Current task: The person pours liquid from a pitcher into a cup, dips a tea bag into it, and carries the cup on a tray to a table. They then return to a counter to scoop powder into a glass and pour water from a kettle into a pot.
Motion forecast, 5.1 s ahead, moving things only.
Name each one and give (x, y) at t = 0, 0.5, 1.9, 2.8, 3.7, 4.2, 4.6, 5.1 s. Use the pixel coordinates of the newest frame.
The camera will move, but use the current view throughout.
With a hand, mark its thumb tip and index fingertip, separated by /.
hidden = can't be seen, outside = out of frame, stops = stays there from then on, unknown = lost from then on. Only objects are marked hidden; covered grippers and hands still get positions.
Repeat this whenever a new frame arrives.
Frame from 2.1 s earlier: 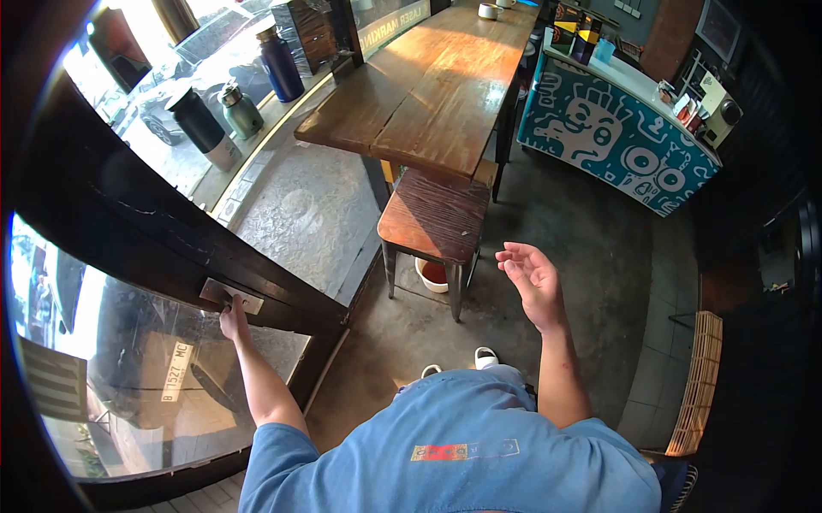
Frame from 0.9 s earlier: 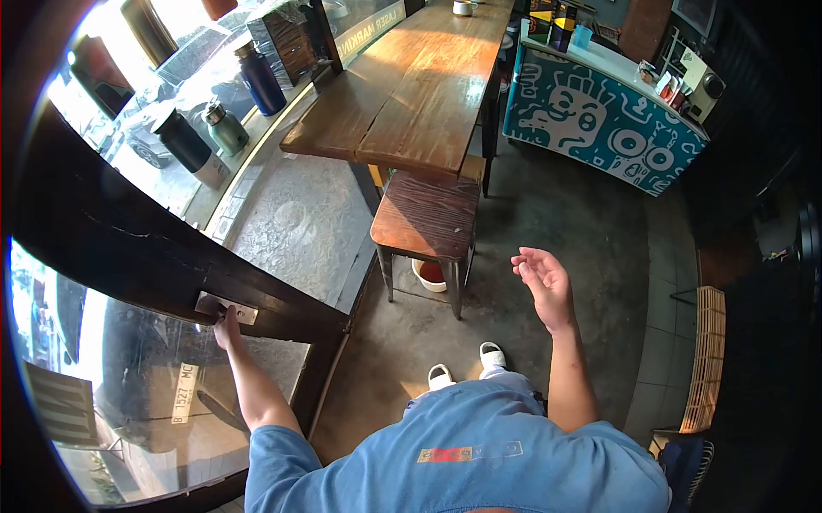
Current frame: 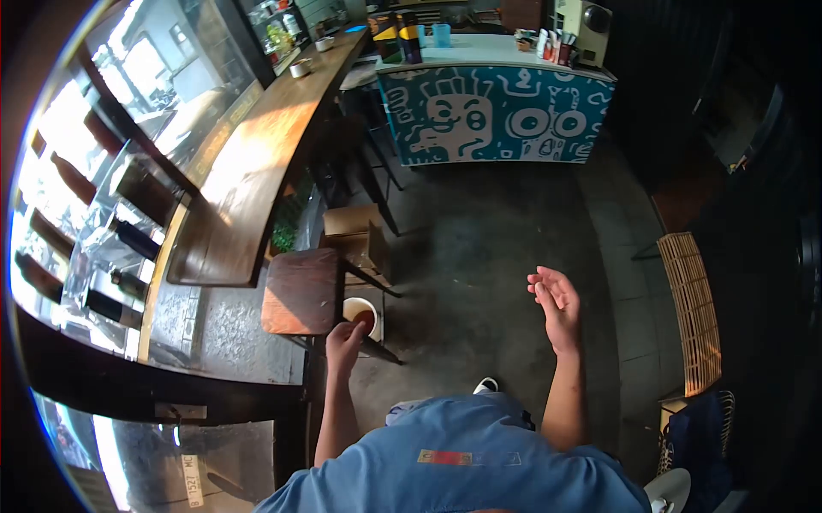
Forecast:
left hand: (362, 321)/(360, 325) (502, 218)/(495, 217) (638, 99)/(636, 99) (653, 82)/(652, 81) (679, 87)/(679, 86) (654, 66)/(652, 65) (627, 54)/(626, 55) (613, 45)/(613, 47)
right hand: (537, 283)/(536, 269) (621, 242)/(622, 230) (673, 121)/(675, 119) (677, 95)/(678, 94) (694, 101)/(695, 99) (669, 78)/(667, 72) (643, 60)/(640, 55) (621, 43)/(618, 39)

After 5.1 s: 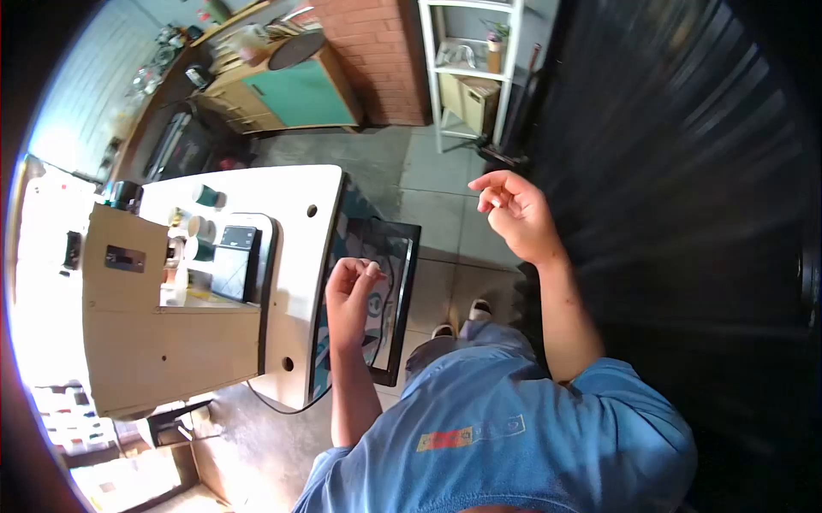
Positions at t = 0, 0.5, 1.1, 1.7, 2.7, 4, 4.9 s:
left hand: (373, 262)/(371, 272) (378, 165)/(373, 174) (409, 50)/(406, 57) (299, 65)/(298, 70) (226, 72)/(228, 74) (161, 129)/(162, 130) (187, 131)/(190, 130)
right hand: (485, 207)/(474, 184) (475, 107)/(467, 92) (499, 41)/(486, 27) (347, 32)/(338, 28) (247, 42)/(239, 44) (160, 113)/(153, 118) (157, 144)/(153, 149)

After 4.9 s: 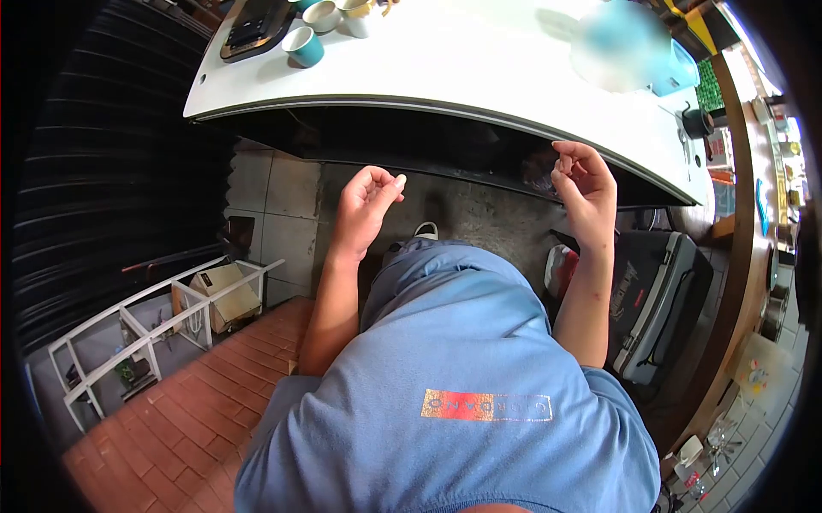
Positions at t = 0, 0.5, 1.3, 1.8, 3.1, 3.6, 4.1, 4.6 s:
long metal spoon: (628, 54) (628, 54) (628, 54) (628, 54) (653, 17) (653, 27) (660, 31) (681, 30)
light blue plastic container: (623, 32) (623, 32) (623, 32) (623, 32) (628, 30) (637, 33) (641, 33) (635, 28)
left hand: (400, 178)/(396, 183) (357, 118)/(353, 125) (523, 55)/(516, 62) (613, 43)/(604, 48) (620, 18)/(611, 19) (634, 24)/(620, 21) (637, 24)/(625, 22) (631, 20)/(620, 21)
right hand: (555, 172)/(554, 144) (517, 130)/(517, 108) (652, 113)/(653, 104) (692, 97)/(694, 89) (659, 17)/(656, 17) (663, 30)/(659, 27) (668, 31)/(667, 32) (697, 40)/(692, 45)

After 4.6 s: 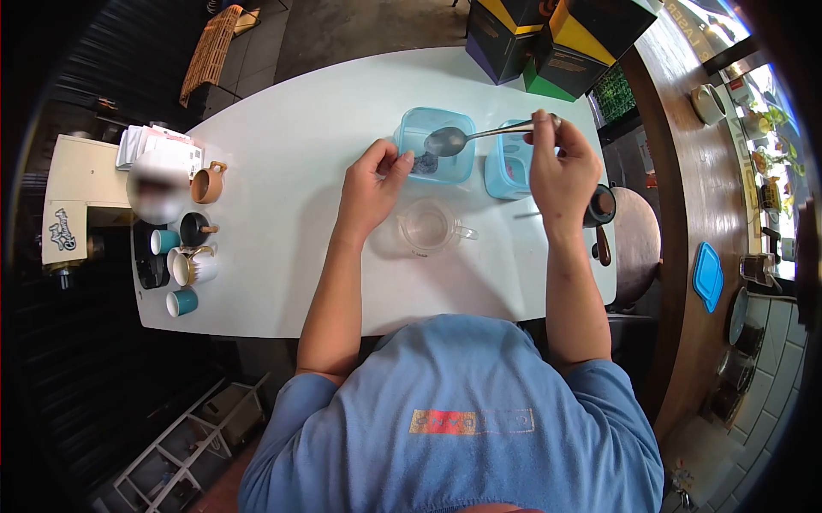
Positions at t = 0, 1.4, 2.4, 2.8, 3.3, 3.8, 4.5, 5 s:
long metal spoon: (488, 133) (605, 173) (569, 173) (542, 168) (543, 163) (589, 146) (585, 165) (535, 168)
clear glass pot with handle: (425, 227) (425, 227) (425, 226) (437, 216) (442, 216) (452, 210) (458, 210) (455, 216)
light blue plastic container: (434, 145) (401, 136) stops
left hand: (411, 152)/(397, 164) (429, 266)/(438, 264) (433, 263)/(442, 268) (438, 256)/(447, 264) (442, 257)/(451, 266) (442, 248)/(447, 262) (445, 245)/(448, 259) (440, 251)/(445, 262)
right hand: (539, 113)/(535, 125) (662, 231)/(649, 211) (624, 183)/(613, 169) (563, 159)/(561, 152) (577, 146)/(570, 150) (658, 155)/(641, 150) (646, 192)/(634, 177) (556, 161)/(554, 156)

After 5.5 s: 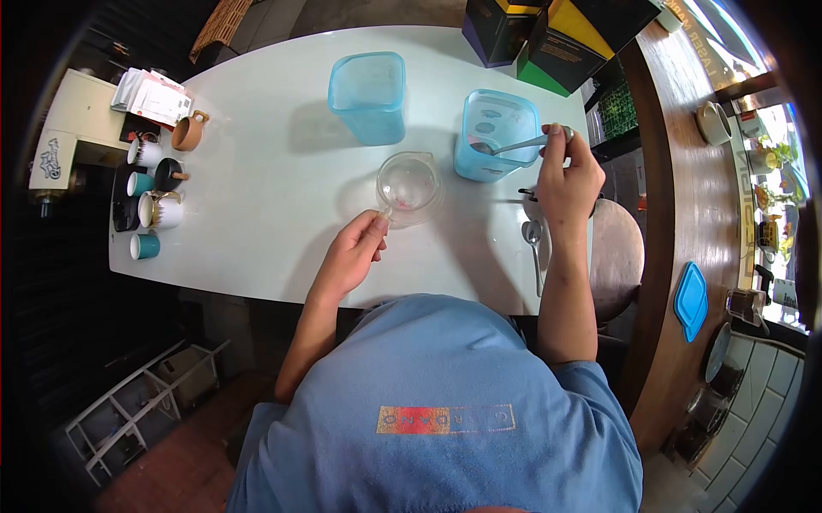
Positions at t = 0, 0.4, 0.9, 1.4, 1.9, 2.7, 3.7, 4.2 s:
long metal spoon: (518, 145) (559, 137) (513, 181) (574, 159) (558, 159) (534, 142) stops
clear glass pot with handle: (408, 185) (412, 184) (421, 186) (422, 199) (415, 208) (444, 238) (461, 246) (459, 245)
black gooseneck kettle: (536, 203) (536, 203) (536, 203) (536, 203) (536, 203) (536, 203) (582, 227) (561, 229)
left hand: (382, 216)/(388, 232) (385, 214)/(390, 232) (394, 215)/(399, 230) (392, 227)/(398, 240) (385, 235)/(392, 245) (414, 256)/(418, 265) (429, 268)/(425, 268) (417, 261)/(416, 250)
right hand: (556, 125)/(549, 127) (627, 141)/(608, 134) (594, 208)/(576, 191) (642, 215)/(632, 190) (611, 186)/(603, 169) (595, 212)/(608, 210) (586, 275)/(575, 269) (565, 280)/(566, 268)

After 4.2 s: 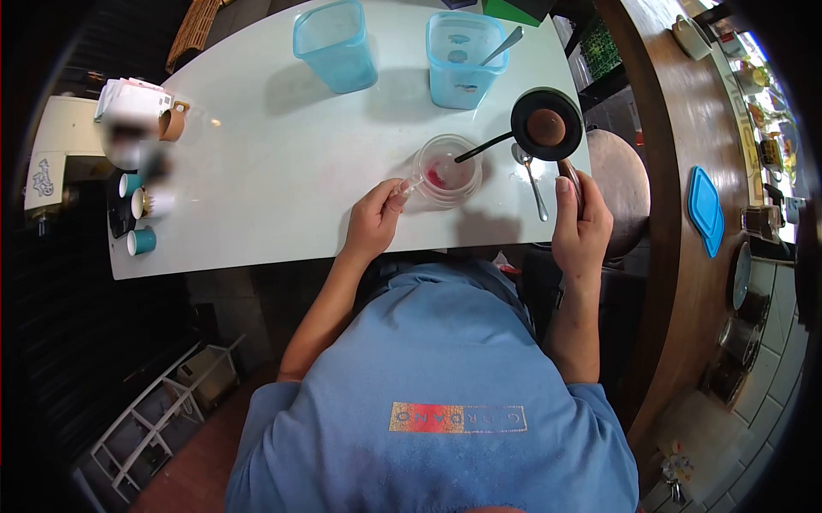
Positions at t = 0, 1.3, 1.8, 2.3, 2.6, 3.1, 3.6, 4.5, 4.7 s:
black gooseneck kettle: (546, 124) (554, 125) (557, 115) (537, 110) (557, 123) (559, 102) (548, 127) (536, 119) (556, 127)
right hand: (563, 177)/(562, 168) (571, 178)/(571, 170) (575, 169)/(575, 161) (558, 165)/(559, 158) (576, 178)/(574, 170) (575, 156)/(575, 151) (568, 182)/(568, 174) (557, 172)/(553, 165) (581, 169)/(564, 175)

